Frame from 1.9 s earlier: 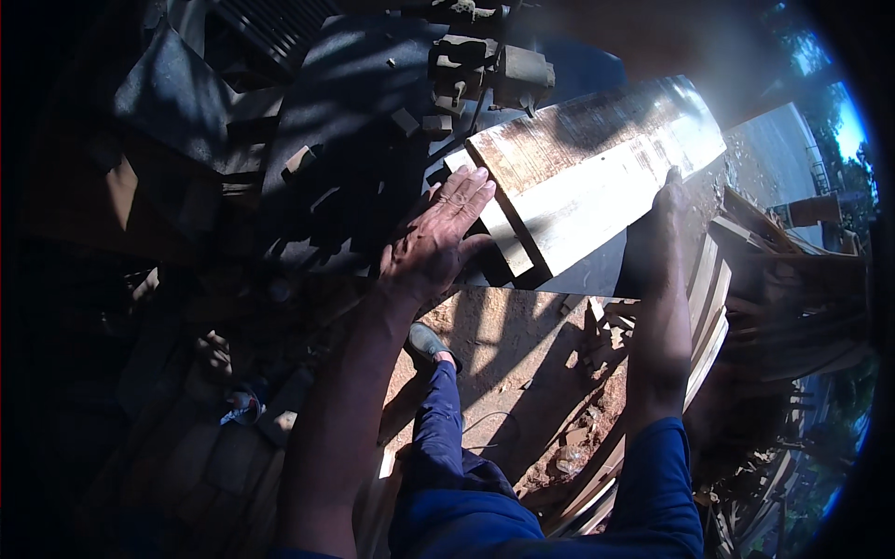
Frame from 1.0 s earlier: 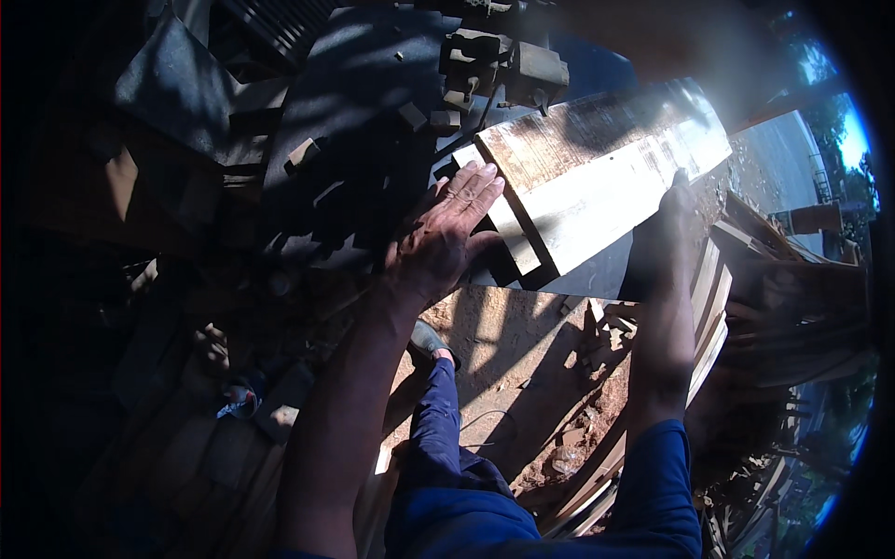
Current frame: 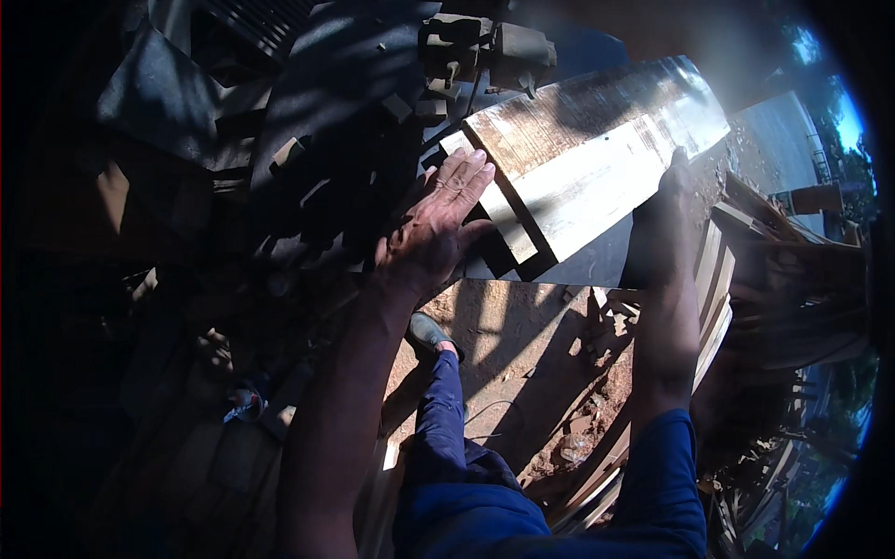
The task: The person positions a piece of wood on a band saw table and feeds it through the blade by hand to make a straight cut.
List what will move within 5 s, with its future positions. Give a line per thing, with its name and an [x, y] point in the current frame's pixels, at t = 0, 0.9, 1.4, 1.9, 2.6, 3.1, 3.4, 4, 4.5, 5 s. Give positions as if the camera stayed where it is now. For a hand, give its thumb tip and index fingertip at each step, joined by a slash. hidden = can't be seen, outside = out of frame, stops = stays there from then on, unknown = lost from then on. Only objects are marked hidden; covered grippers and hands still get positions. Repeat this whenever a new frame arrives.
wide wooden board with tenoned ends: [596, 152] [596, 159] [591, 155] [597, 152] [593, 156] [587, 147] [580, 146] [588, 151] [581, 151] [580, 142]
right hand: [666, 153]/[666, 153] [671, 161]/[669, 160] [667, 172]/[666, 170] [670, 171]/[669, 170] [666, 169]/[666, 167] [664, 138]/[663, 139] [660, 138]/[660, 139] [668, 141]/[667, 141] [669, 141]/[669, 141] [662, 133]/[662, 134]

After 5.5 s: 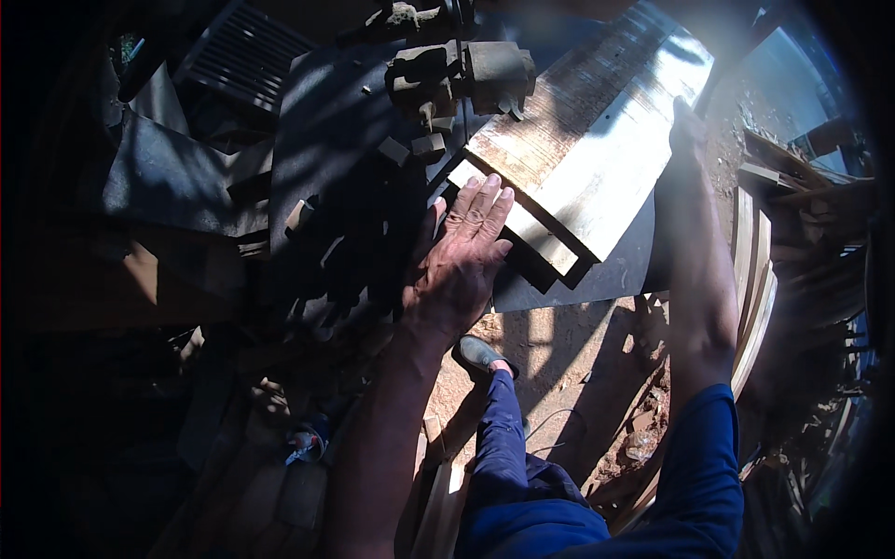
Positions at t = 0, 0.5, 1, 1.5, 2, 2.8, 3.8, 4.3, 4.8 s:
wide wooden board with tenoned ends: [594, 137] [590, 137] [599, 138] [604, 137] [588, 130] [600, 129] [590, 130] [599, 142] [638, 282]
right hand: [673, 103]/[673, 104] [673, 96]/[672, 99] [677, 100]/[676, 101] [681, 104]/[679, 104] [666, 94]/[662, 95] [673, 94]/[673, 98] [672, 93]/[668, 97] [683, 120]/[675, 132] [703, 285]/[694, 294]

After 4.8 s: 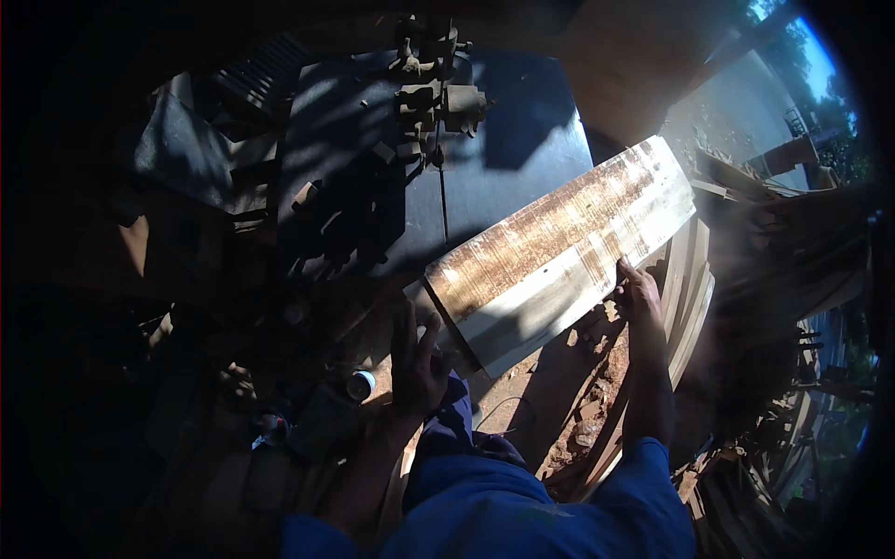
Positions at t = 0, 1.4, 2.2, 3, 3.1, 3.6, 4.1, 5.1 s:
wide wooden board with tenoned ends: [562, 254] [390, 260] [348, 242] [327, 202] [332, 197] [327, 178] [329, 166] [332, 164]
left hand: [452, 354]/[433, 316] [302, 247]/[268, 238] [258, 197]/[243, 196] [241, 164]/[241, 164] [245, 159]/[242, 162] [265, 157]/[267, 170] [271, 155]/[269, 163] [266, 148]/[268, 158]
right hand: [623, 262]/[617, 272] [479, 381]/[463, 377] [441, 404]/[431, 381] [396, 361]/[390, 335] [396, 352]/[389, 326] [406, 297]/[400, 272] [408, 268]/[399, 242] [418, 238]/[412, 222]

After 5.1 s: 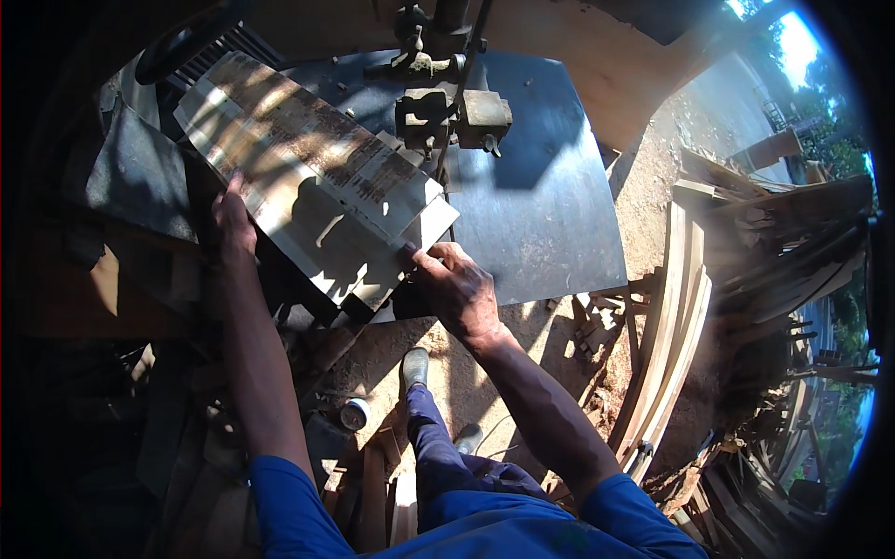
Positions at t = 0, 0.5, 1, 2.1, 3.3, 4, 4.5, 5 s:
wide wooden board with tenoned ends: [312, 186] [302, 184] [295, 186] stops
left hand: [235, 170]/[238, 180] [230, 177]/[235, 184] [229, 179]/[233, 186] [227, 177]/[227, 191] [231, 175]/[231, 186] [230, 172]/[230, 185] [227, 172]/[223, 191] [226, 170]/[224, 190]
right hand: [421, 272]/[413, 254] [425, 275]/[416, 247] [425, 270]/[416, 245] [425, 267]/[416, 242] [424, 264]/[417, 238] [427, 265]/[419, 236] stops

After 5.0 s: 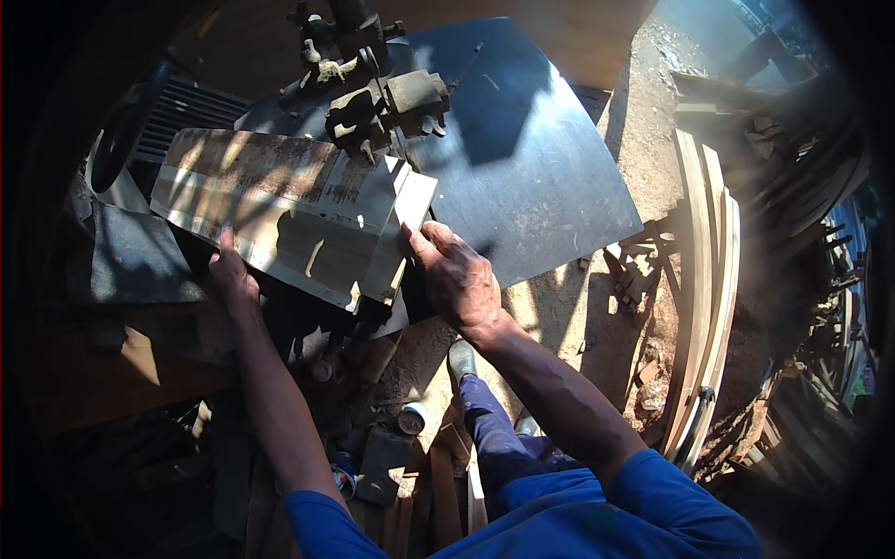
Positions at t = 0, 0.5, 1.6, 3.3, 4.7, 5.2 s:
wide wooden board with tenoned ends: [287, 212] [293, 209] [326, 300] [524, 259] [506, 255] [498, 237]
left hand: [226, 221]/[233, 239] [228, 219]/[236, 240] [307, 336]/[289, 333] [369, 402]/[323, 388] [353, 347]/[337, 324] [354, 333]/[337, 317]
right hand: [432, 259]/[411, 229] [429, 255]/[413, 228] [491, 387]/[484, 368] [659, 150]/[642, 148] [644, 148]/[633, 144] [625, 120]/[619, 122]

